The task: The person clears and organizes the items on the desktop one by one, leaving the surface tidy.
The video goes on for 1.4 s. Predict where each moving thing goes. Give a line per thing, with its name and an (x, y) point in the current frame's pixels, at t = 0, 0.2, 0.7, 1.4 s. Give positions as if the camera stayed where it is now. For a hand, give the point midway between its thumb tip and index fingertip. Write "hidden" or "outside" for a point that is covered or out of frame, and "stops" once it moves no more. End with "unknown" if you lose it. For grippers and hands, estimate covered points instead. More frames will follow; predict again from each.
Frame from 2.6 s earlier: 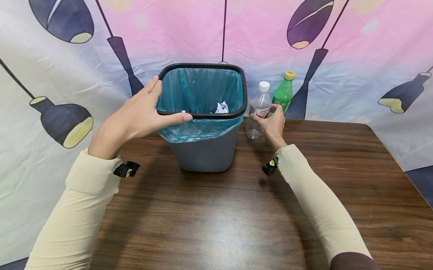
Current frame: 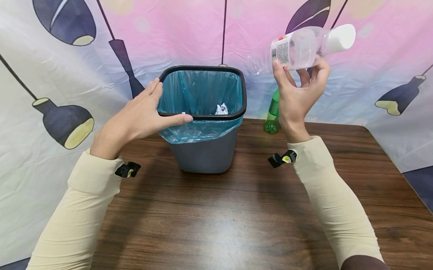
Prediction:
clear plastic bottle with white cap: (291, 51) (290, 48) (274, 47) hidden
right hand: (286, 56) (284, 54) (271, 53) unknown

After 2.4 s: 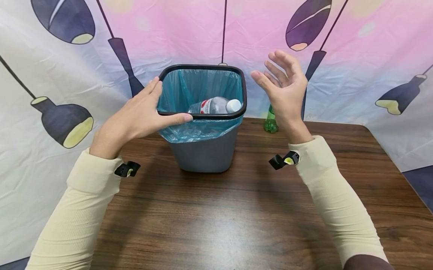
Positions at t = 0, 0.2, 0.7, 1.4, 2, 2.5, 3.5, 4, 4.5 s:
green plastic bottle with yellow cap: (273, 113) (273, 113) (273, 113) (273, 113) (273, 113) (276, 101) (287, 89) (293, 68) (290, 50)
right hand: (260, 62) (267, 63) (283, 71) (285, 88) (280, 96) (279, 96) (289, 83) (294, 63) (296, 46)

